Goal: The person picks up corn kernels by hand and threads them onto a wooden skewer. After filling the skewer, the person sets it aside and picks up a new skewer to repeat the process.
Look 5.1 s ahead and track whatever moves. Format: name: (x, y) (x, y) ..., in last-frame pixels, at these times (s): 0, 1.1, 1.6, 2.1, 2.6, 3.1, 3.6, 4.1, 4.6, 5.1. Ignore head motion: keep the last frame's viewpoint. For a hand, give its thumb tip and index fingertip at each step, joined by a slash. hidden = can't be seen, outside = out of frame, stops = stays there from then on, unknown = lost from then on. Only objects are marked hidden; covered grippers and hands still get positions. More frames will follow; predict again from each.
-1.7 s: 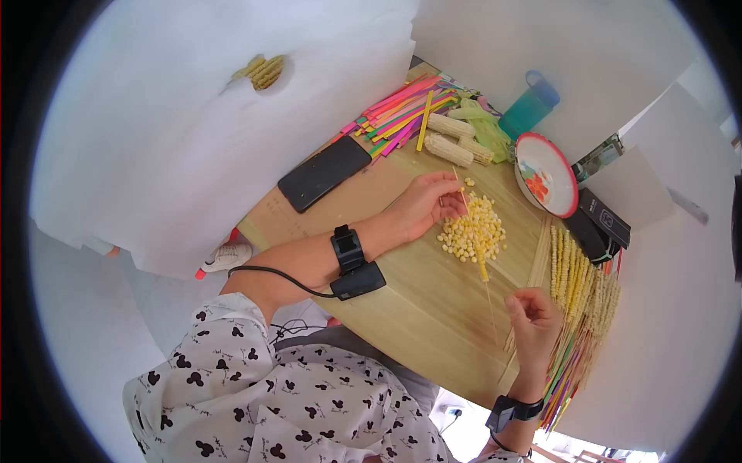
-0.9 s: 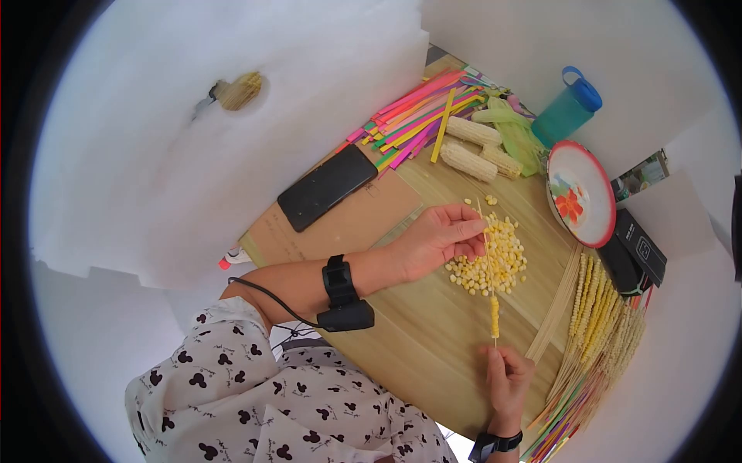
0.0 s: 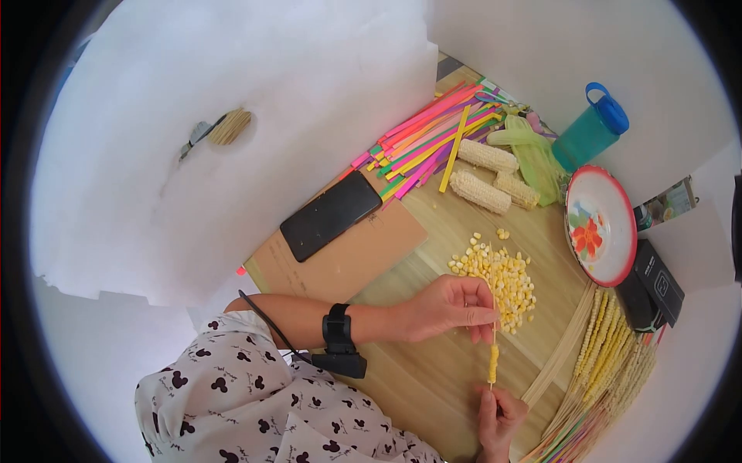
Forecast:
wooden skewer with corn kernels: (495, 347) (491, 350) (490, 350) (492, 351) (523, 341) (529, 346) (517, 357) (492, 364) (486, 362) (485, 361)
yellow corn kernel: (496, 317) (494, 339) (492, 343) (494, 350) hidden hidden hidden hidden hidden hidden
yellow corn kernel: hidden hidden hidden hidden hidden (478, 326) (485, 306) (475, 251) (476, 255) (477, 260)
left hand: (494, 315)/(491, 316) (491, 333)/(489, 333) (491, 336)/(486, 335) (491, 345)/(492, 342) (482, 295)/(487, 289) (472, 328)/(475, 321) (482, 310)/(482, 307) (463, 246)/(470, 247) (462, 250)/(473, 251) (464, 256)/(473, 254)
right hand: (488, 392)/(480, 393) (484, 389)/(479, 386) (484, 389)/(478, 384) (485, 389)/(478, 384) (507, 387)/(494, 387) (508, 386)/(499, 383) (502, 393)/(492, 388) (488, 401)/(478, 403) (485, 400)/(471, 399) (484, 397)/(473, 399)

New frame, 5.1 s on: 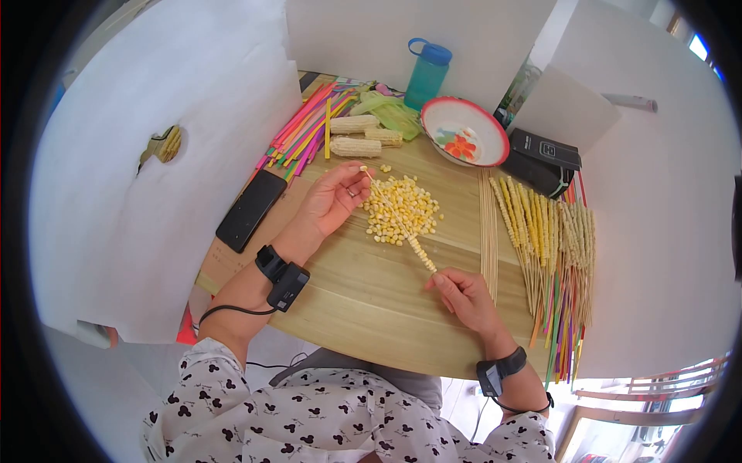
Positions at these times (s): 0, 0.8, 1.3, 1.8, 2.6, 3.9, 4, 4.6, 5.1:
yellow corn kernel: (363, 168) (365, 168) (368, 169) (367, 169) (366, 171) (370, 171) (370, 171) (382, 189) (411, 229)
left hand: (351, 168)/(358, 166) (355, 168)/(359, 165) (356, 170)/(362, 165) (358, 171)/(362, 166) (359, 170)/(367, 172) (359, 171)/(366, 173) (359, 170)/(366, 172) (374, 186)/(379, 184) (404, 231)/(407, 224)
right hand: (438, 279)/(432, 292) (446, 274)/(434, 289) (451, 272)/(440, 288) (456, 268)/(445, 288) (446, 277)/(437, 285) (447, 276)/(442, 276) stops

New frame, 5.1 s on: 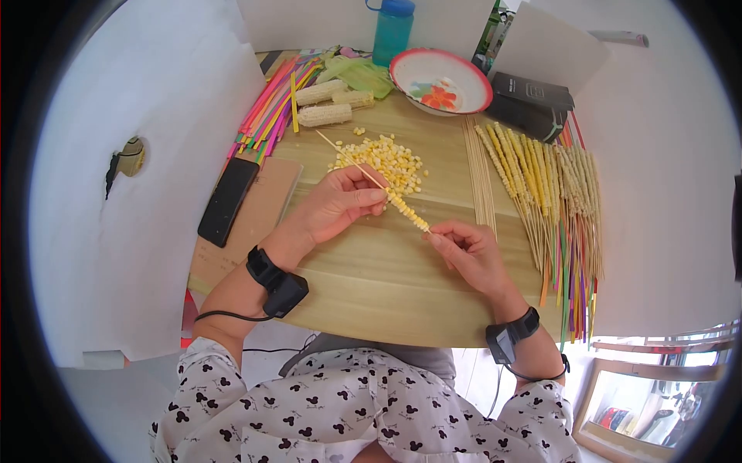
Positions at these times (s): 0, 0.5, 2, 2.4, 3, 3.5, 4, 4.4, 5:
left hand: (379, 194)/(381, 185) (385, 195)/(387, 188) (315, 135)/(320, 132) (318, 137)/(326, 134) (320, 137)/(325, 132) (321, 137)/(326, 133) (324, 139)/(327, 136) stops

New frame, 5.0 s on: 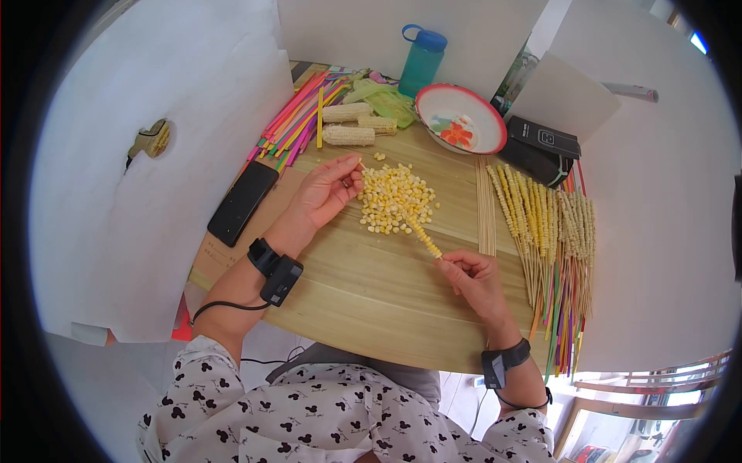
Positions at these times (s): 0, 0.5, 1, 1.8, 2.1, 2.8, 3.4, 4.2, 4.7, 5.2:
wooden skewer with corn kernels: (420, 233) (421, 234) (421, 233) (424, 234) (441, 226) (438, 228) (428, 231) (416, 236) stops
yellow corn kernel: (359, 160) (368, 168) (393, 191) (408, 210) hidden hidden hidden hidden hidden hidden
yellow corn kernel: hidden hidden hidden hidden hidden (395, 224) (367, 169) (358, 161) stops
left hand: (352, 158)/(357, 160) (360, 166)/(369, 167) (384, 191)/(388, 190) (399, 209)/(403, 204) (392, 209)/(392, 203) (391, 227)/(392, 220) (364, 170)/(368, 167) (355, 166)/(357, 159) stops
right hand: (443, 265)/(439, 263) (442, 265)/(439, 263) (442, 265)/(438, 265) (443, 263)/(439, 262) (453, 252)/(449, 254) (450, 255)/(447, 257) (446, 261)/(443, 263) (438, 267)/(436, 267) stops

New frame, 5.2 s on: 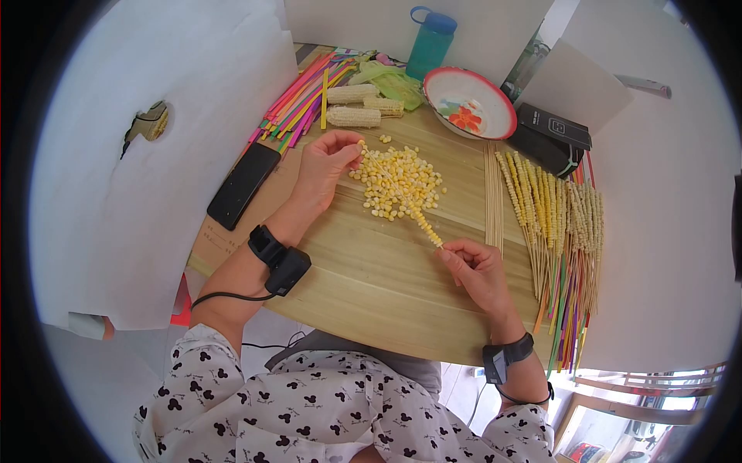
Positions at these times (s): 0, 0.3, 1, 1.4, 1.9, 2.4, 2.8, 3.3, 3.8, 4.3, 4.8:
wooden skewer with corn kernels: (422, 222) (422, 222) (421, 223) (421, 223) (422, 223) (424, 219) (426, 219) (426, 217) (440, 208) stops
yellow corn kernel: (361, 142) (362, 142) (364, 146) (366, 146) (367, 147) (395, 175) (410, 192) (414, 197) hidden hidden hidden
left hand: (358, 147)/(360, 139) (359, 148)/(361, 142) (359, 150)/(360, 143) (360, 154)/(362, 145) (362, 153)/(365, 146) (386, 182)/(393, 171) (401, 199)/(409, 189) (403, 203)/(414, 192) (397, 183)/(393, 185) (471, 400)/(481, 398) (268, 450)/(279, 450)
right hand: (444, 255)/(441, 255) (444, 254)/(439, 253) (443, 255)/(438, 254) (443, 255)/(439, 254) (443, 256)/(440, 255) (446, 252)/(441, 251) (446, 251)/(441, 250) (446, 250)/(441, 249) (456, 241)/(451, 243) stops

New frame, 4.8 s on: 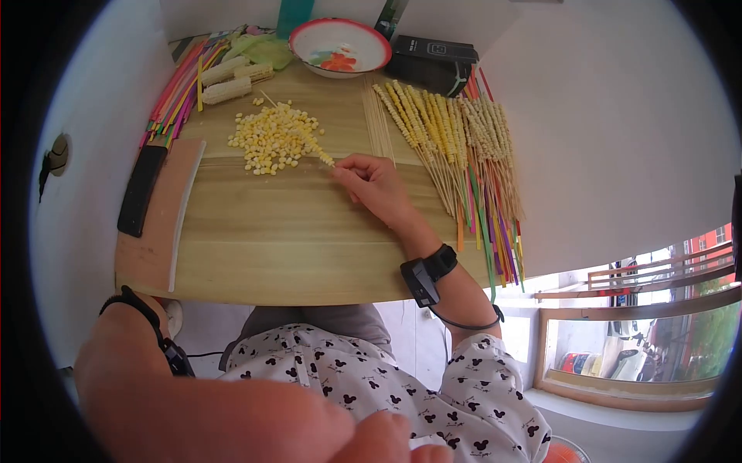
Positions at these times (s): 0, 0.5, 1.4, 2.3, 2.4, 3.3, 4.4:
pale corn kernel: hidden hidden hidden (266, 145) (264, 142) (230, 106) (230, 103)
left hand: (188, 429)/(194, 425) (124, 116)/(160, 89) (232, 107)/(235, 121) (263, 150)/(259, 144) (263, 147)/(258, 146) (222, 109)/(231, 102) (219, 107)/(229, 100)

